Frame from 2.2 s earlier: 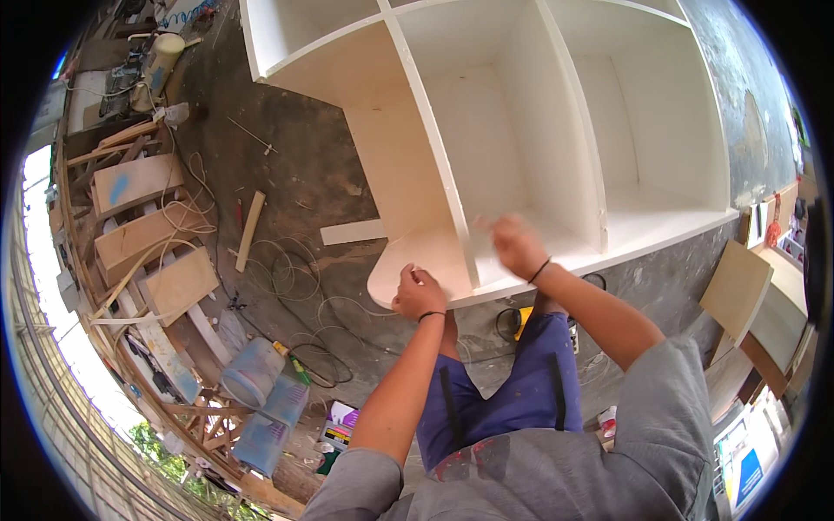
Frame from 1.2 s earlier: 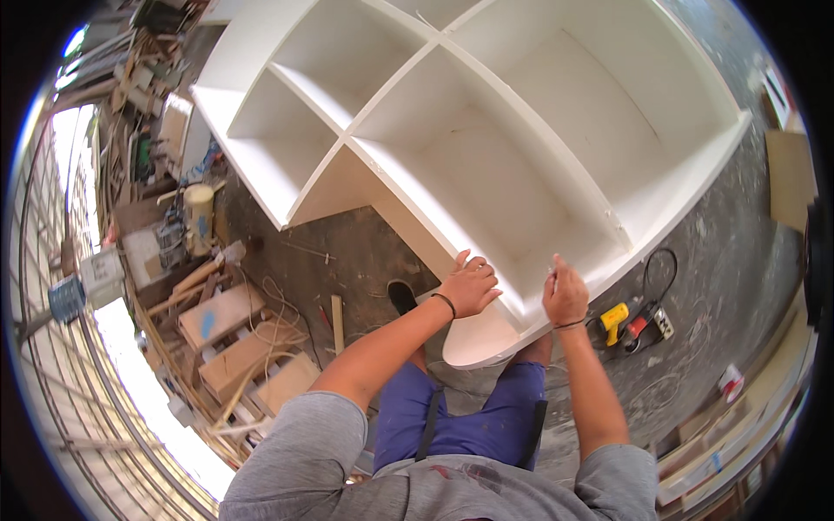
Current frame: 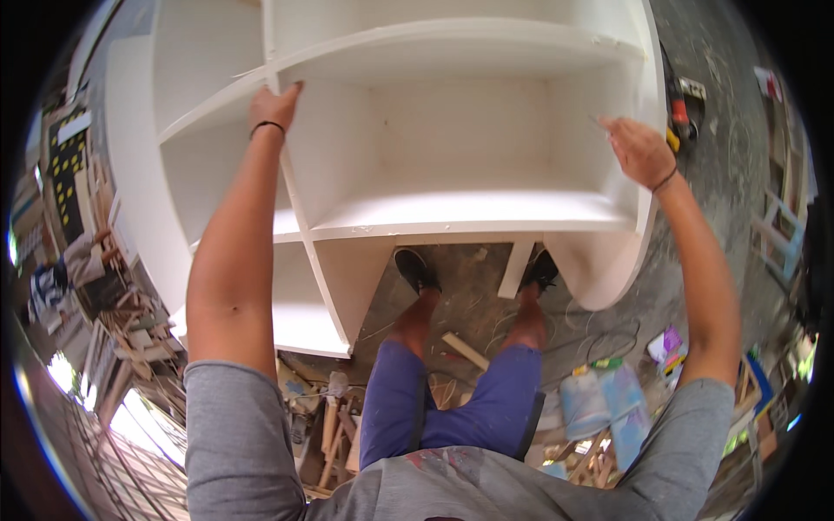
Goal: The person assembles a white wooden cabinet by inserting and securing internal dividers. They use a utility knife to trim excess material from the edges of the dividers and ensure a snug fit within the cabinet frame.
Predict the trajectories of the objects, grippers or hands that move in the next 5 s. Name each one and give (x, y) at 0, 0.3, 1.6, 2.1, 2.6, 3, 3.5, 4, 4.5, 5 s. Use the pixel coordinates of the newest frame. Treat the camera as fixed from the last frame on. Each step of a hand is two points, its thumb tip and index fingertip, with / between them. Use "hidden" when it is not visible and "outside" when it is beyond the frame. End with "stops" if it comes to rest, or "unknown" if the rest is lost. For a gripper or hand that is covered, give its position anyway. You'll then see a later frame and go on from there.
small metal utility knife: (602, 125) (599, 127) (564, 221) (628, 221) (541, 206) hidden hidden hidden (366, 225) (465, 219)
right hand: (614, 138)/(600, 119) (615, 143)/(601, 130) (558, 230)/(563, 224) (623, 233)/(621, 221) (531, 230)/(529, 213) (458, 251)/(454, 227) (494, 245)/(489, 229) (393, 250)/(394, 235) (373, 244)/(378, 228) (458, 233)/(468, 220)

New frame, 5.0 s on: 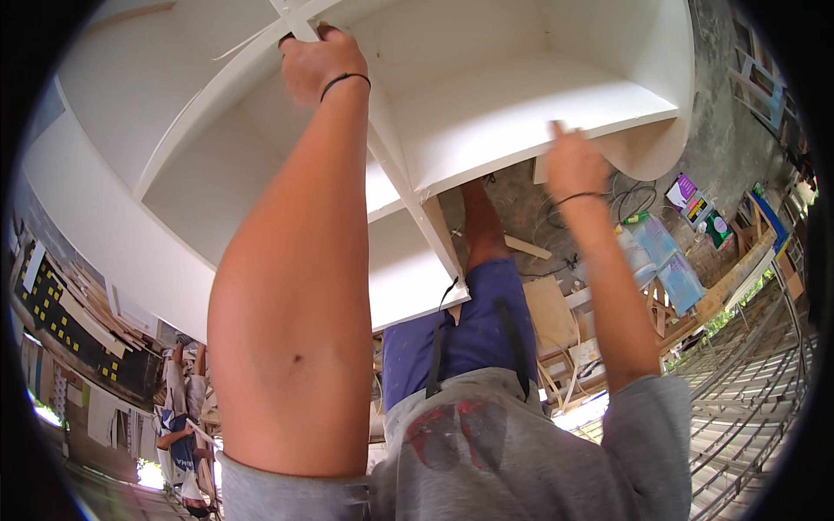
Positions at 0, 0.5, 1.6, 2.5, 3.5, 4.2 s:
small metal utility knife: (555, 129) (547, 174) (464, 163) (507, 151) (426, 183) (537, 139)
left hand: (327, 31)/(305, 47) (330, 34)/(301, 35) (206, 57)/(208, 68) (210, 58)/(214, 65) stops
right hand: (556, 144)/(555, 128) (541, 189)/(544, 164) (484, 169)/(481, 150) (507, 174)/(509, 154) (429, 198)/(435, 185) (523, 161)/(524, 145)

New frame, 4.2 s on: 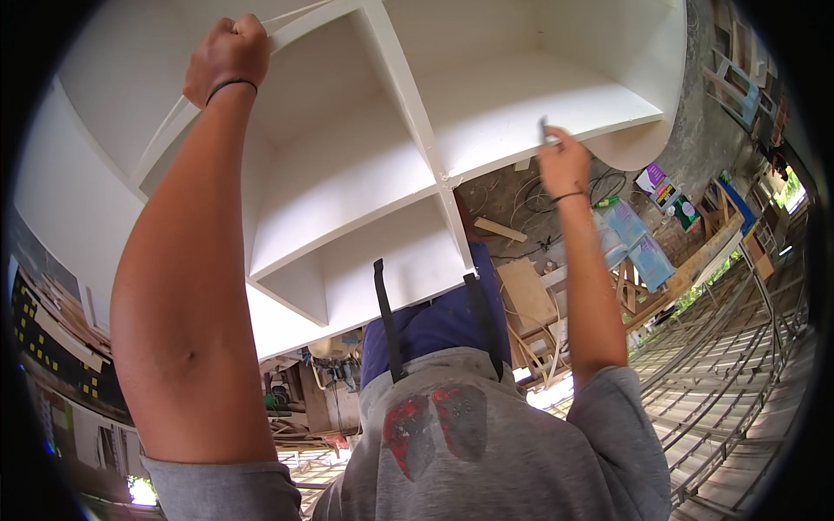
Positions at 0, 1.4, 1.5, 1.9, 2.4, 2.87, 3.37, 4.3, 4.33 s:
small metal utility knife: (545, 133) (449, 167) (518, 138) (455, 163) (468, 153) (481, 145) (552, 136) (534, 140) (546, 138)
right hand: (532, 152)/(531, 137) (468, 176)/(465, 158) (512, 158)/(510, 141) (472, 173)/(469, 158) (487, 166)/(482, 152) (488, 159)/(485, 148) (551, 145)/(546, 140) (519, 160)/(522, 145) (529, 157)/(534, 141)

